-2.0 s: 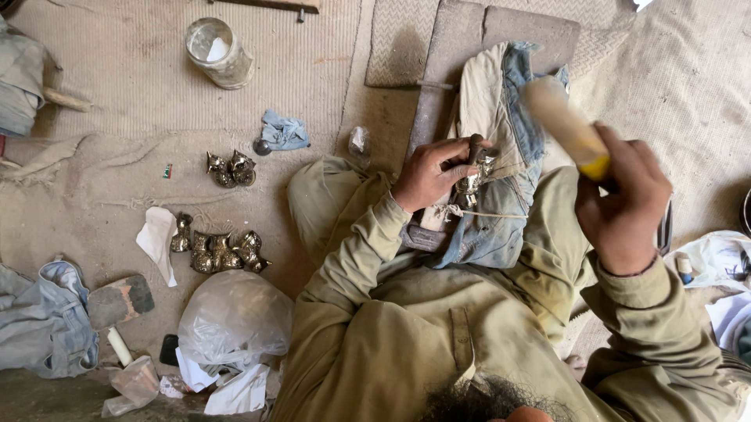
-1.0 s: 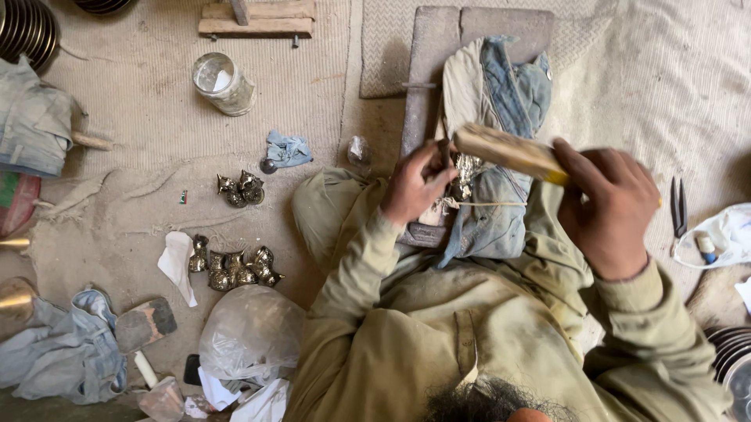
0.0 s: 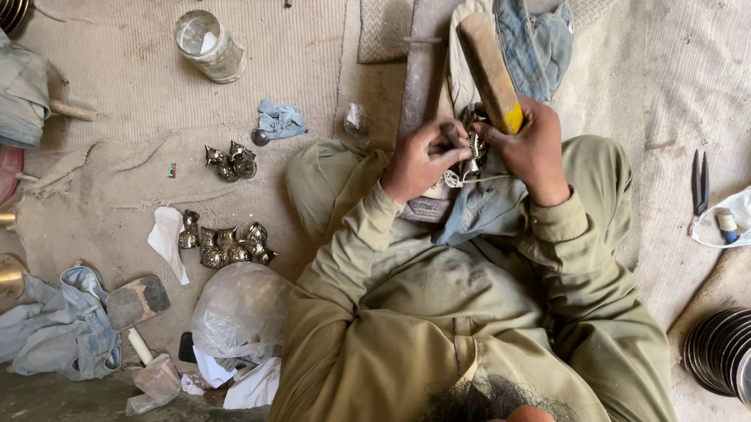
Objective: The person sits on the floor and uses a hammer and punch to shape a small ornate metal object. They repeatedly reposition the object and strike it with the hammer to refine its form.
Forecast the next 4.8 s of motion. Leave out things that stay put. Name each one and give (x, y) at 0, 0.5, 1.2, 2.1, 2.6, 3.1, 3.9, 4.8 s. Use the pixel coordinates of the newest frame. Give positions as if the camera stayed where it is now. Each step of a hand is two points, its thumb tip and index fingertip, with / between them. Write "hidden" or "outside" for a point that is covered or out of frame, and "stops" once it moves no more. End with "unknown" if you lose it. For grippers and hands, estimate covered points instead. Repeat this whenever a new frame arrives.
wooden stick hammer with yellow handle: (502, 96) (567, 142) (590, 150) (607, 141) (582, 156) (623, 137) (626, 135) (577, 153)
dark metal punch: (453, 136) (478, 140) (493, 139) (487, 139) (485, 141) (483, 139) (481, 144) (483, 147)
left hand: (468, 153)/(462, 134) (483, 159)/(485, 130) (490, 162)/(498, 128) (484, 164)/(490, 130) (481, 166)/(491, 134) (482, 164)/(490, 132) (478, 170)/(482, 132) (480, 172)/(493, 147)
right hand: (471, 126)/(480, 103) (554, 151)/(580, 143) (595, 159)/(606, 148) (589, 153)/(599, 145) (591, 159)/(595, 154) (585, 160)/(592, 153) stops

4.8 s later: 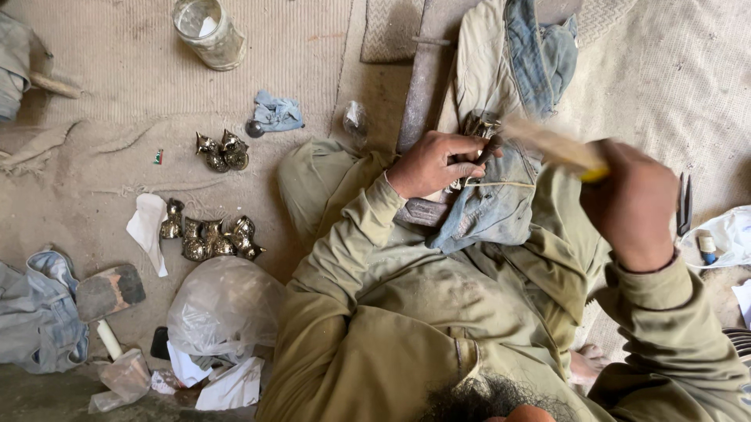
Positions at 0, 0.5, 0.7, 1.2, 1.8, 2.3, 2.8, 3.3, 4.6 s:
wooden stick hammer with yellow handle: (581, 158) (586, 158) (577, 163) (585, 155) (596, 149) (579, 215) (572, 210) (585, 209) (608, 110)
dark metal punch: (488, 150) (484, 145) (481, 152) (479, 149) (477, 150) (494, 100) (460, 104) (469, 102) (475, 95)
small ornate brass vessel: (472, 158) (474, 163) (473, 163) (477, 163) (477, 160) (482, 173) (477, 156) (487, 164) (477, 165)
left hand: (484, 175)/(498, 150) (480, 176)/(490, 148) (480, 177)/(489, 152) (479, 175)/(487, 149) (478, 179)/(481, 159) (507, 126)/(491, 100) (469, 126)/(462, 92) (489, 123)/(479, 98) (487, 125)/(478, 100)
right hand: (583, 164)/(592, 156) (598, 161)/(598, 156) (588, 168)/(586, 160) (600, 167)/(602, 151) (595, 166)/(597, 153) (565, 228)/(577, 215) (554, 226)/(569, 211) (548, 220)/(555, 211) (638, 105)/(615, 61)

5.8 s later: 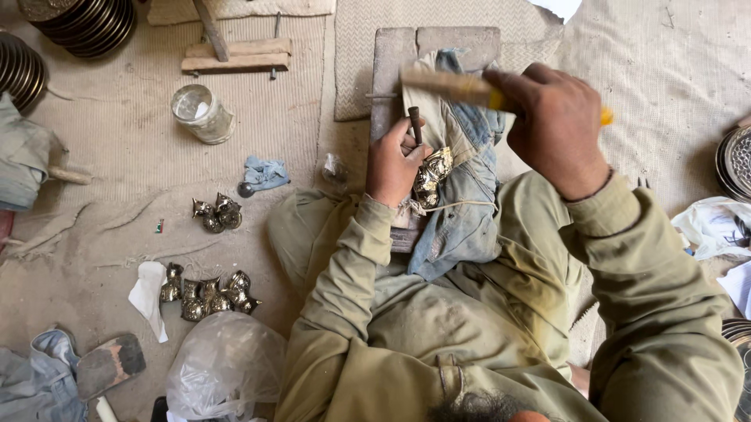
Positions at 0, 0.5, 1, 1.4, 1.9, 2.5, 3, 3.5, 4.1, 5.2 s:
wooden stick hammer with yellow handle: (500, 97) (480, 87) (502, 112) (504, 114) (496, 88) (503, 93) (512, 104) (510, 137) (554, 170) (560, 152)
dark metal punch: (415, 125) (410, 129) (413, 131) (414, 136) (415, 135) (419, 136) (422, 141) (428, 153) (474, 124) (472, 145)
small ornate brass vessel: (432, 177) (432, 176) (434, 174) (436, 174) (434, 176) (435, 175) (435, 174) (437, 177) (440, 187) (434, 204)
left hand: (429, 146)/(422, 121) (428, 146)/(410, 136) (431, 148)/(419, 125) (432, 149)/(418, 130) (433, 152)/(420, 132) (435, 154)/(421, 138) (438, 155)/(424, 141) (441, 167)/(429, 149) (474, 148)/(475, 109) (470, 168)/(475, 135)
right hand: (518, 101)/(485, 77) (511, 101)/(476, 79) (518, 104)/(483, 83) (513, 110)/(482, 92) (531, 103)/(499, 80) (544, 121)/(516, 85) (549, 127)/(520, 94) (539, 151)/(516, 112) (513, 180)/(526, 162) (549, 175)/(562, 137)

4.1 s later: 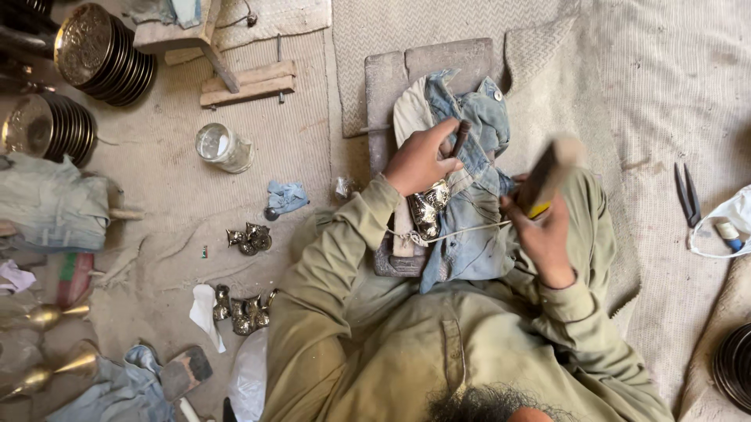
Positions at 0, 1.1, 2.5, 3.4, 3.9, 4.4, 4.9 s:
wooden stick hammer with yellow handle: (542, 188) (550, 166) (522, 195) (535, 158) (528, 158) (526, 149) (514, 154)
dark metal punch: (459, 141) (461, 158) (446, 177) (465, 167) (464, 168) (455, 171) (456, 173)
small ornate brass vessel: (428, 207) (426, 222) (445, 212) (440, 221) (441, 219) (435, 218) (441, 220)
left hand: (460, 166)/(459, 125) (461, 182)/(463, 147) (457, 181)/(458, 172) (460, 194)/(467, 157) (457, 194)/(467, 160) stops
right hand: (500, 200)/(513, 180) (540, 189)/(551, 150) (509, 216)/(518, 186) (545, 184)/(531, 150) (545, 174)/(532, 144) (547, 162)/(522, 140) (523, 166)/(510, 135)

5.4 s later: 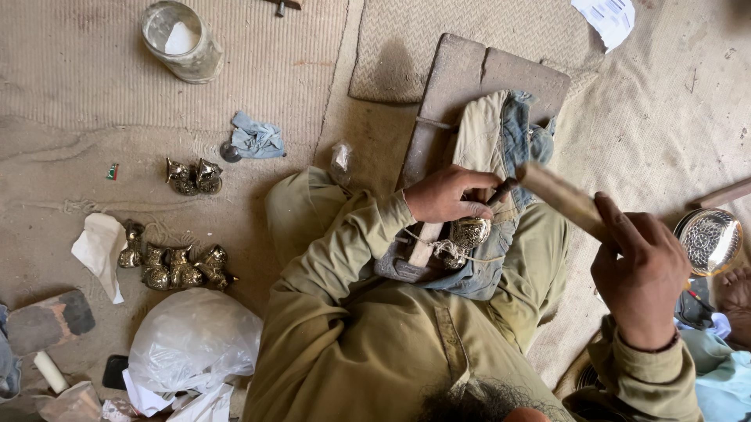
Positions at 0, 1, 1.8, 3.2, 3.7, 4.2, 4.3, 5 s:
wooden stick hammer with yellow handle: (593, 218) (585, 201) (577, 208) (545, 216) (487, 249) (536, 240) (545, 243) (566, 238)
dark metal punch: (500, 192) (485, 195) (483, 195) (451, 197) (464, 202) (478, 207) (474, 208) (475, 219)
small ornate brass vessel: (467, 237) (466, 235) (467, 238) (467, 236) (453, 250) (457, 252) (452, 251) (450, 254)
left hand: (490, 219)/(509, 192) (485, 219)/(487, 208) (480, 219)/(485, 206) (472, 216)/(464, 206) (461, 219)/(477, 212) (480, 229)/(484, 208) (472, 230)/(476, 201) (467, 237)/(485, 217)
right hand: (612, 224)/(607, 194) (607, 210)/(598, 184) (605, 211)/(586, 187) (578, 232)/(555, 200) (461, 257)/(485, 233) (513, 256)/(524, 238) (526, 258)/(542, 232) (578, 250)/(579, 220)

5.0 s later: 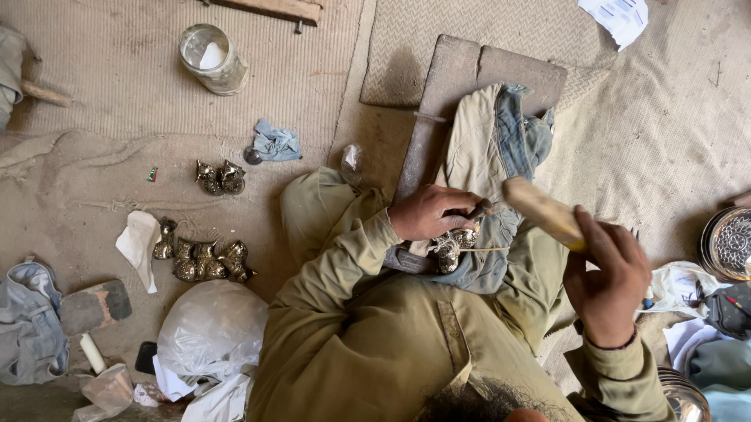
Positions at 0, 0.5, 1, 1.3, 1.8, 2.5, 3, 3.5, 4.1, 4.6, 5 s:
wooden stick hammer with yellow handle: (566, 226) (563, 220) (550, 232) (564, 227) (536, 239) (536, 228) (514, 238) (495, 247) stops
dark metal punch: (478, 211) (469, 214) (451, 215) (451, 215) (434, 223) (426, 219) (474, 200) (457, 180) (454, 184) (436, 173) (438, 169)
small ornate brass vessel: (453, 246) (453, 244) (452, 245) (452, 246) (450, 249) (456, 247) (459, 254) (469, 241) (482, 226) (492, 218) (487, 216)
left hand: (471, 229)/(487, 209) (468, 228)/(479, 208) (466, 229)/(464, 216) (460, 229)/(459, 218) (455, 229)/(456, 222) (446, 217)/(441, 213) (481, 235)/(472, 196) (482, 218)/(464, 180) (480, 223)/(456, 193) (463, 204)/(440, 178) (460, 187)/(446, 174)
right hand: (580, 239)/(577, 207) (581, 235)/(578, 201) (572, 243)/(555, 209) (579, 244)/(566, 207) (570, 251)/(557, 220) (566, 257)/(563, 227) (497, 296)/(512, 271) (461, 309)/(459, 301) (468, 269)/(487, 233) (479, 246)/(516, 219) (481, 249)/(519, 216)

